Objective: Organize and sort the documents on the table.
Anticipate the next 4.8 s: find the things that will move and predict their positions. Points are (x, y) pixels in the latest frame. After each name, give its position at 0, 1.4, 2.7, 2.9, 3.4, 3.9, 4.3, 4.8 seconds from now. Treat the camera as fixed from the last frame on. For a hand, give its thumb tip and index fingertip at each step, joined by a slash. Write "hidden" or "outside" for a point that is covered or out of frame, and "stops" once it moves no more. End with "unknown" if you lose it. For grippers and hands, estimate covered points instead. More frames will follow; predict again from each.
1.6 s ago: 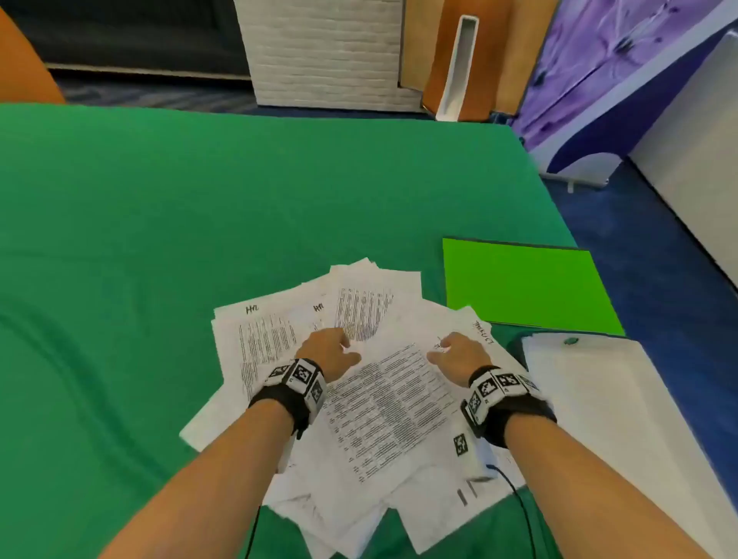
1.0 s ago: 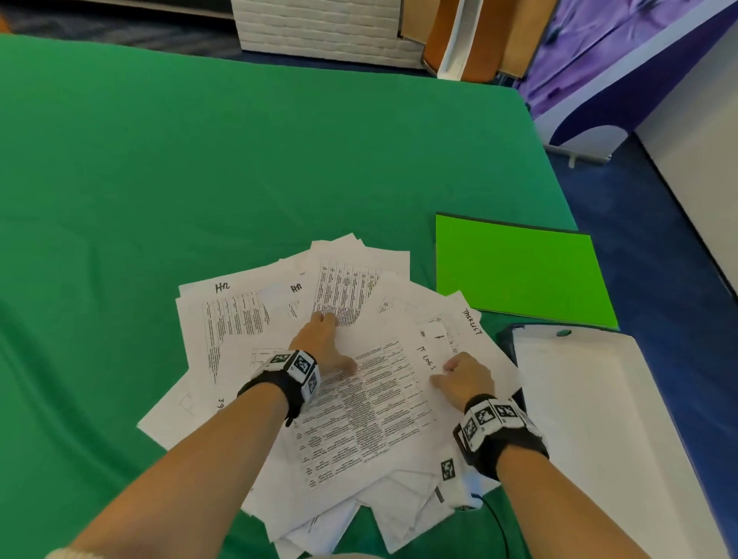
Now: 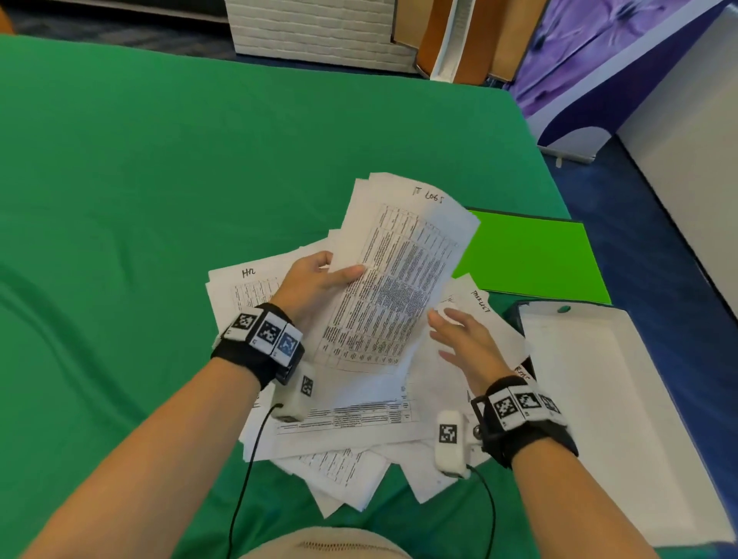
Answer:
stack of papers headed IT LOGS: (386, 282) (440, 324) (405, 306) (423, 221) (358, 333) (470, 238) (458, 262) (450, 282)
printed IT logs sheet: (346, 409) (319, 383) (314, 345) (294, 314) (329, 278) hidden hidden hidden
printed IT logs sheet: hidden hidden hidden (314, 391) (314, 391) (314, 391) (333, 383) (339, 360)
left hand: (364, 272)/(355, 267) (295, 331)/(263, 316) (300, 249)/(306, 251) (309, 243)/(311, 246) (362, 230)/(371, 247) (318, 362)/(283, 352) (298, 340)/(290, 341) (309, 341)/(294, 333)
right hand: (430, 311)/(444, 309) (480, 324)/(485, 317) (444, 304)/(437, 282) (478, 267)/(470, 254) (420, 300)/(417, 300) (513, 246)/(520, 233) (508, 268)/(511, 245) (498, 281)/(501, 259)

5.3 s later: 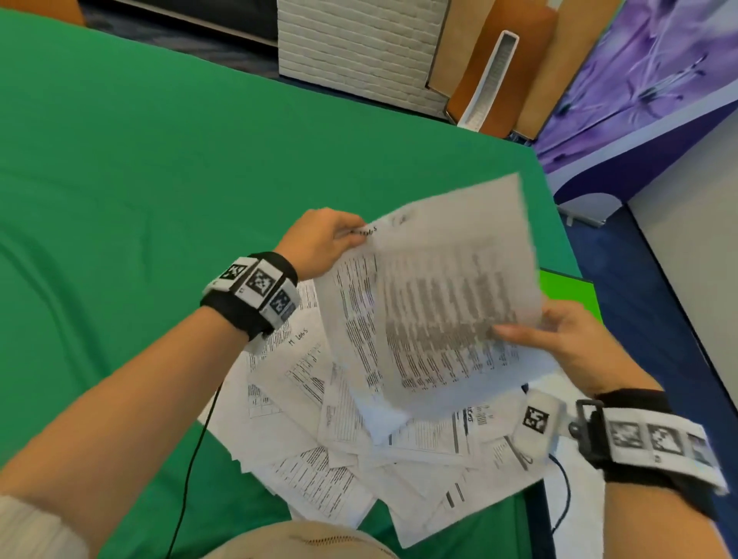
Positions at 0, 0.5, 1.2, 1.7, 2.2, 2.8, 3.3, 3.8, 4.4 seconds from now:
stack of papers headed IT LOGS: (452, 305) (457, 304) (645, 312) (643, 325) (471, 389) (445, 412) (557, 372) (604, 326) (501, 351)
HR form with black bars: (398, 429) (398, 429) (398, 429) (419, 399) (386, 344) (455, 322) hidden hidden hidden
printed HR table sheet: hidden hidden hidden hidden hidden (411, 327) (409, 381) (406, 376) (431, 228)
left hand: (366, 232)/(365, 225) (422, 230)/(411, 235) (411, 310)/(403, 305) (395, 382)/(383, 329) (359, 359)/(344, 349) (426, 382)/(432, 366) (386, 379)/(349, 338) (376, 386)/(343, 351) (394, 195)/(401, 197)
right hand: (502, 335)/(487, 311) (508, 310)/(501, 295) (689, 336)/outside (681, 344)/(692, 321) (516, 391)/(518, 377) (471, 410)/(470, 395) (575, 383)/(584, 362) (641, 336)/(645, 309) (541, 357)/(537, 345)

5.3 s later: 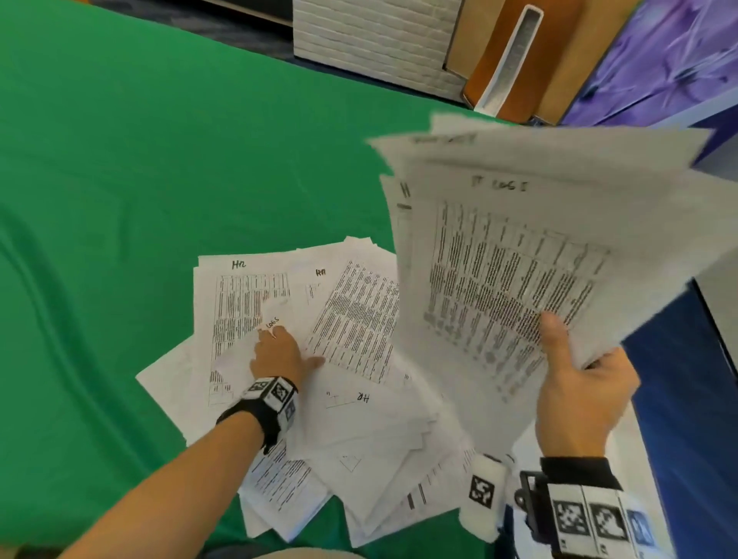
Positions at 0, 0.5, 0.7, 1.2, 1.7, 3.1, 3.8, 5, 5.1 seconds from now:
stack of papers headed IT LOGS: (519, 282) (459, 347) (468, 347) (393, 318) (406, 384) (348, 417) (362, 416) (395, 402) (373, 410)
printed table sheet: (355, 323) (334, 301) (312, 281) (387, 246) hidden hidden hidden hidden hidden
printed HR table sheet: hidden hidden hidden hidden hidden hidden (286, 317) (312, 328) (304, 323)
left hand: (323, 358)/(278, 335) (288, 288)/(288, 290) (302, 242)/(300, 234) (404, 221)/(409, 224) (296, 342)/(283, 354) (296, 323)/(303, 330) (315, 343)/(315, 342) (274, 340)/(258, 324) (276, 332)/(245, 315)
right hand: (553, 319)/(553, 321) (513, 342)/(517, 328) (512, 337)/(505, 318) (446, 312)/(436, 299) (464, 344)/(473, 334) (393, 391)/(393, 383) (408, 395)/(410, 387) (444, 393)/(446, 384) (425, 390)/(425, 384)

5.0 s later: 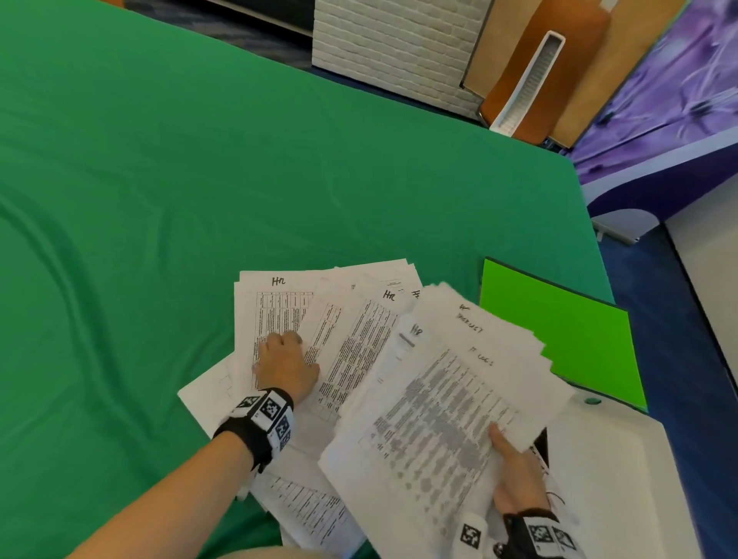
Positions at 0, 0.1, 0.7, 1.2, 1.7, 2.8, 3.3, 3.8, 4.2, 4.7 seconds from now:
stack of papers headed IT LOGS: (438, 432) (416, 439) (383, 430) (382, 430) (501, 239) (384, 310) (335, 368) (281, 326) (266, 343) (262, 346)
printed HR table sheet: (355, 352) (347, 347) (346, 311) hidden hidden hidden hidden hidden hidden hidden
printed IT logs sheet: hidden hidden hidden hidden (408, 478) (408, 478) (408, 478) (408, 478) (382, 467) (410, 435)
left hand: (317, 363)/(301, 345) (321, 355)/(288, 335) (346, 370)/(329, 337) (380, 390)/(375, 347) (402, 259)/(367, 217) (336, 308)/(338, 299) (297, 363)/(293, 350) (240, 337)/(234, 321) (223, 355)/(217, 338) (218, 357)/(214, 340)
right hand: (491, 427)/(490, 416) (472, 422)/(469, 416) (442, 414)/(431, 405) (440, 414)/(431, 401) (501, 316)/(521, 293) (437, 348)/(448, 336) (448, 488)/(500, 471) (449, 466)/(511, 451) (418, 449)/(462, 415) (490, 395)/(491, 394)

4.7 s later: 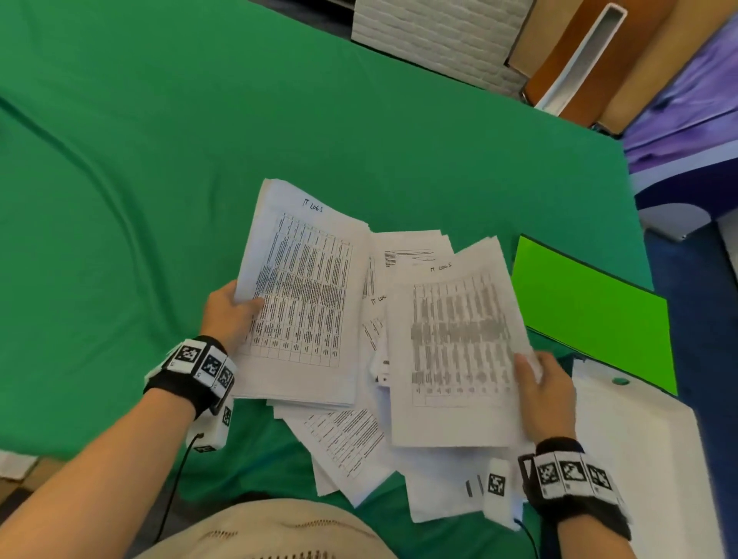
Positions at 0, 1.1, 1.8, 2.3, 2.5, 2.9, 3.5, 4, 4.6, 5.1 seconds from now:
stack of papers headed IT LOGS: (302, 294) (335, 336) (373, 347) (358, 337) (360, 337) (362, 340) (366, 321) (397, 321) (431, 295) (505, 271)
printed IT logs sheet: (455, 346) (408, 344) (386, 336) hidden hidden hidden hidden hidden hidden hidden
HR admin form with crossed-out heading: hidden (482, 332) (482, 332) (482, 332) (480, 334) (546, 295) (432, 370) (408, 313) (444, 284) (516, 285)
left hand: (263, 299)/(259, 285) (333, 313)/(315, 320) (333, 316)/(313, 318) (325, 327)/(321, 317) (329, 327)/(325, 318) (329, 328)/(326, 317) (370, 311)/(359, 318) (375, 314)/(378, 295) (402, 286)/(388, 244) (416, 245)/(411, 246)
right hand: (518, 356)/(519, 357) (459, 365)/(456, 372) (444, 381)/(451, 382) (499, 393)/(544, 417) (510, 394)/(525, 408) (599, 304)/(580, 322) (445, 300)/(442, 301) (478, 321)/(507, 325) (479, 312)/(480, 289) (519, 285)/(523, 268)

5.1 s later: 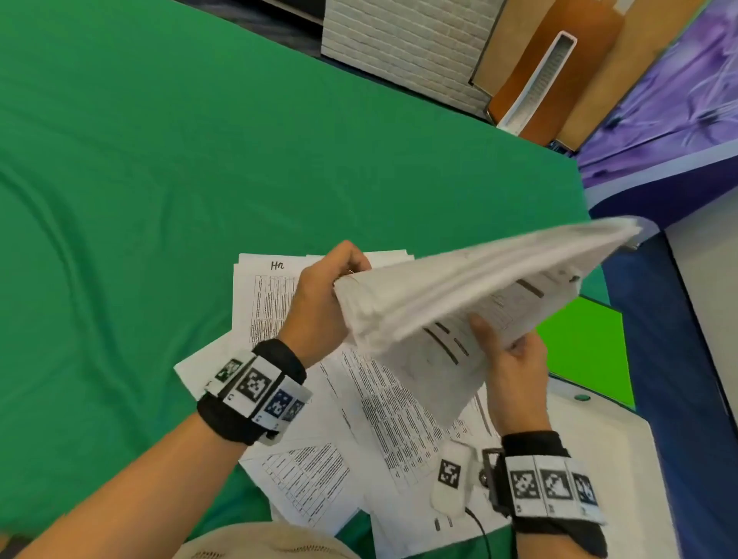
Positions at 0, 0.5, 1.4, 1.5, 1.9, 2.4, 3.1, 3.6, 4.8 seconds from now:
stack of papers headed IT LOGS: (461, 305) (428, 302) (287, 364) (287, 364) (297, 354) (311, 365) (364, 381) (389, 374) (483, 339)
HR admin form with crossed-out heading: (461, 340) (407, 331) (284, 373) (282, 373) (291, 362) (301, 358) (308, 335) hidden hidden
printed IT logs sheets: (392, 415) (392, 415) (398, 422) (394, 421) (472, 327) (384, 382) (393, 386) (393, 378) (479, 347)
left hand: (371, 280)/(366, 281) (370, 306)/(370, 287) (250, 346)/(248, 338) (250, 346)/(247, 337) (262, 337)/(256, 328) (304, 334)/(302, 341) (327, 347)/(310, 345) (366, 360)/(374, 331) (311, 415)/(298, 394)
right hand: (477, 319)/(480, 301) (434, 334)/(439, 324) (422, 421)/(442, 430) (422, 426)/(430, 421) (519, 356)/(518, 347) (434, 404)/(420, 407) (449, 399)/(439, 399) (432, 377)/(423, 378) (506, 362)/(519, 344)

